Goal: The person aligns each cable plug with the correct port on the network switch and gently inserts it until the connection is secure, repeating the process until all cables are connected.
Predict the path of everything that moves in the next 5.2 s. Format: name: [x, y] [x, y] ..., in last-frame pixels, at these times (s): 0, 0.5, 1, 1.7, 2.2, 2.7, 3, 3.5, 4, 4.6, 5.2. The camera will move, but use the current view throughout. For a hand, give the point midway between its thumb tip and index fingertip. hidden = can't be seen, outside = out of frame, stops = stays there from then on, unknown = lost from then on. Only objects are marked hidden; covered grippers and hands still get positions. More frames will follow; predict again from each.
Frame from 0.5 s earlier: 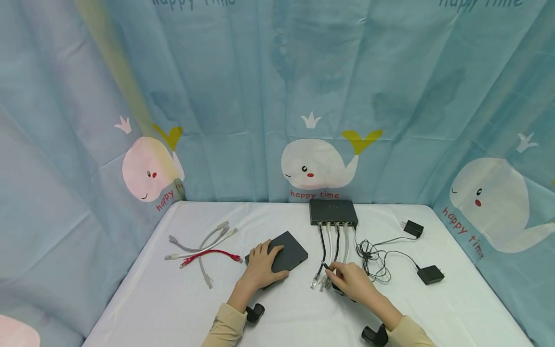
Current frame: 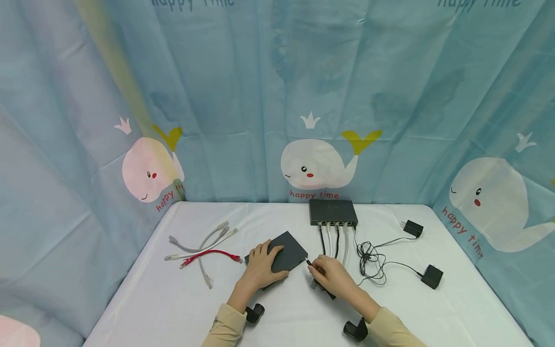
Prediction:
left hand: [280, 261] [280, 261] [280, 261] [280, 261] [281, 260] [280, 261] [273, 257] [267, 256] [266, 257] [272, 262] [278, 268]
right hand: [305, 274] [302, 274] [301, 274] [300, 272] [300, 270] [302, 266] [293, 266] [285, 273] [283, 263] unknown

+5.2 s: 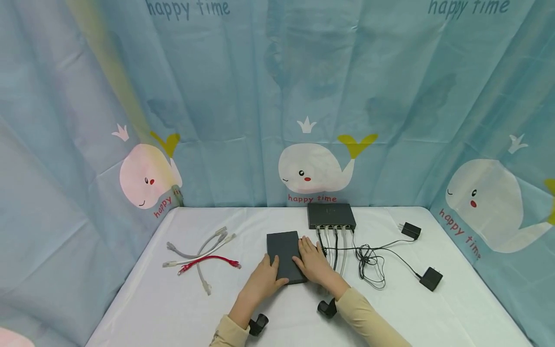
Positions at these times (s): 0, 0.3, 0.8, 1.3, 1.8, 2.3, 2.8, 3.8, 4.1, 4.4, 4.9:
left hand: [277, 272] [278, 273] [278, 273] [273, 262] [271, 250] [269, 242] [261, 245] [254, 254] [238, 262] [228, 268] [228, 267]
right hand: [291, 251] [291, 251] [292, 252] [288, 260] [281, 269] [275, 273] [275, 273] [284, 269] [284, 269] unknown

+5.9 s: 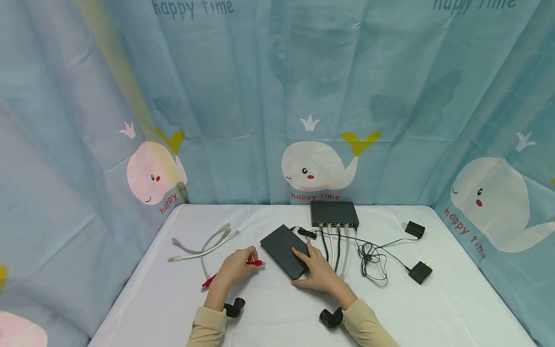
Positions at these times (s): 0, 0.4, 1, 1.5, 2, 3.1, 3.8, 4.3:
red ethernet cable: [228, 269] [244, 278] [269, 267] [272, 280] [267, 286] [273, 290] [276, 289] [271, 292]
left hand: [251, 268] [265, 268] [277, 269] [284, 272] [283, 268] [291, 277] [288, 265] [289, 271]

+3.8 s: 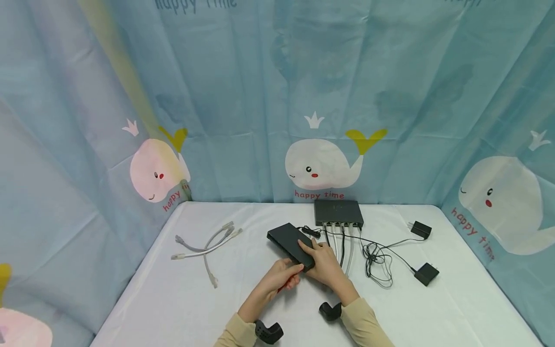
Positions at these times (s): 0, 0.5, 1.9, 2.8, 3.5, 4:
white ethernet cable: [209, 250] [209, 250] [209, 250] [209, 255] [209, 260] [215, 268]
left hand: [292, 265] [292, 271] [229, 238] [229, 237] [229, 238] [234, 242]

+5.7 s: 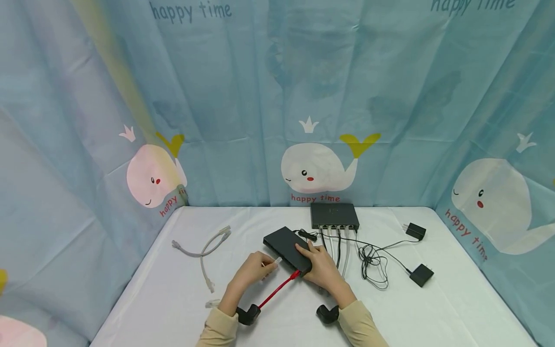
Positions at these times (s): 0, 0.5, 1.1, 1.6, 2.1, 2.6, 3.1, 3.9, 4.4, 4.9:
white ethernet cable: [248, 287] [258, 292] [263, 295] [263, 291] [265, 291] [265, 290] [264, 289] [261, 292] stops
left hand: [271, 270] [276, 276] [282, 275] [285, 272] [286, 270] [286, 271] [284, 273] [253, 257] [229, 244] [218, 238]

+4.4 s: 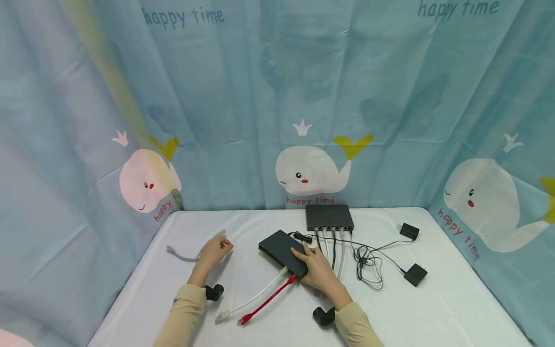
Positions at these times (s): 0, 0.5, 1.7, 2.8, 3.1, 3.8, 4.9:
gray ethernet cable: [195, 259] [195, 259] [197, 267] [221, 278] [227, 281] [242, 286] [246, 285]
left hand: [224, 247] [213, 242] [217, 247] [244, 262] [251, 265] [266, 269] [271, 266]

